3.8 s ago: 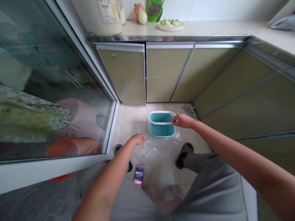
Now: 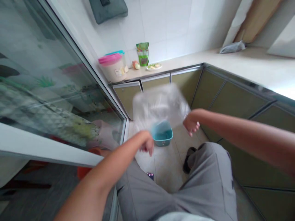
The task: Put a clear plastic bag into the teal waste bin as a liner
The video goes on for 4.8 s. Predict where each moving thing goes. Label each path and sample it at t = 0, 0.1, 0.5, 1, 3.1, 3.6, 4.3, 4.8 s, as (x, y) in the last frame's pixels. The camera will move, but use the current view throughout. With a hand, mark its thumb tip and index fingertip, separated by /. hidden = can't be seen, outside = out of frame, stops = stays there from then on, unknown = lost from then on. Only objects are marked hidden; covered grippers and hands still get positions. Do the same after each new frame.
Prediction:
clear plastic bag: hidden (159, 134) (164, 130) (161, 123) (162, 127) (159, 122) (162, 128) (162, 132)

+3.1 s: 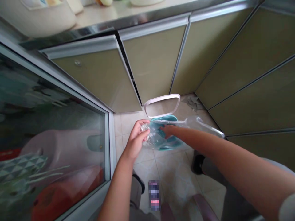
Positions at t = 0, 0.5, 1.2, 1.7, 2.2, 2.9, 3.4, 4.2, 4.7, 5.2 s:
clear plastic bag: (168, 132) (164, 127) (167, 132) (167, 136) (167, 136) stops
left hand: (149, 130)/(149, 123) (148, 128)/(147, 125) (157, 141)/(161, 136) (152, 147)/(154, 146) (152, 153)/(154, 156) (152, 141)/(151, 144) (152, 134)/(148, 132) (146, 104)/(145, 106) (146, 114)/(140, 111) (152, 134)/(151, 132)

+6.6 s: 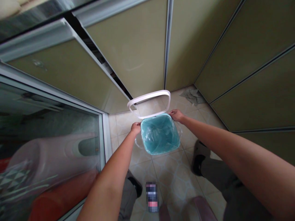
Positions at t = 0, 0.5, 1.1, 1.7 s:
left hand: (142, 124)/(142, 126) (141, 131)/(142, 133) (140, 134)/(142, 137) (128, 115)/(128, 113)
right hand: (168, 114)/(168, 116) (178, 121)/(178, 122) (175, 128)/(177, 132) (179, 111)/(178, 109)

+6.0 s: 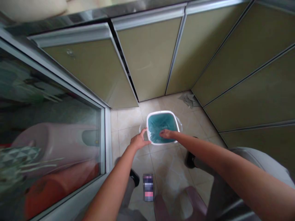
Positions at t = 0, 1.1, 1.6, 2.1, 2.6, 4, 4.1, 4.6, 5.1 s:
white hinged bin rim: (162, 128) (162, 128) (162, 128) (162, 128) (163, 129) (155, 103) stops

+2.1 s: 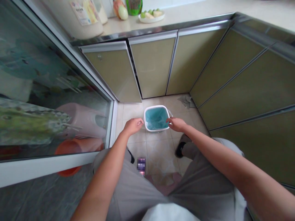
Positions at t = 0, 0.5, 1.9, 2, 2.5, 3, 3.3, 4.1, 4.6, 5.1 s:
clear plastic bag: (157, 118) (157, 118) (157, 118) (157, 118) (157, 118) (157, 118) (158, 120) (158, 126) (172, 157) (161, 155)
white hinged bin rim: (157, 118) (158, 120) (153, 97) stops
left hand: (143, 123)/(144, 123) (144, 131)/(144, 127) (147, 138)/(149, 131) (147, 137)/(149, 131) (145, 129)/(147, 127) unknown
right hand: (169, 125)/(167, 124) (167, 130)/(165, 131) (160, 85)/(161, 86) (160, 85)/(161, 86) (168, 85)/(167, 86) (174, 116)/(173, 117) (173, 114)/(172, 115) (183, 113)/(181, 112) (246, 132)/(238, 137) (199, 134)/(193, 126)

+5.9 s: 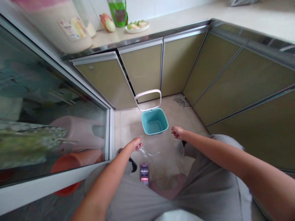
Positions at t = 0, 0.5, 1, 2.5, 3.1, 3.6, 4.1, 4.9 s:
clear plastic bag: (160, 157) (159, 153) stops
white hinged bin rim: (148, 101) (148, 101) (148, 101) (154, 121) stops
left hand: (144, 137)/(143, 142) (139, 131)/(139, 131) (138, 132)/(134, 128) (152, 149)/(153, 144) (161, 166)/(155, 168) (137, 119)/(133, 130) (107, 73)/(123, 93) (137, 132)/(137, 135)

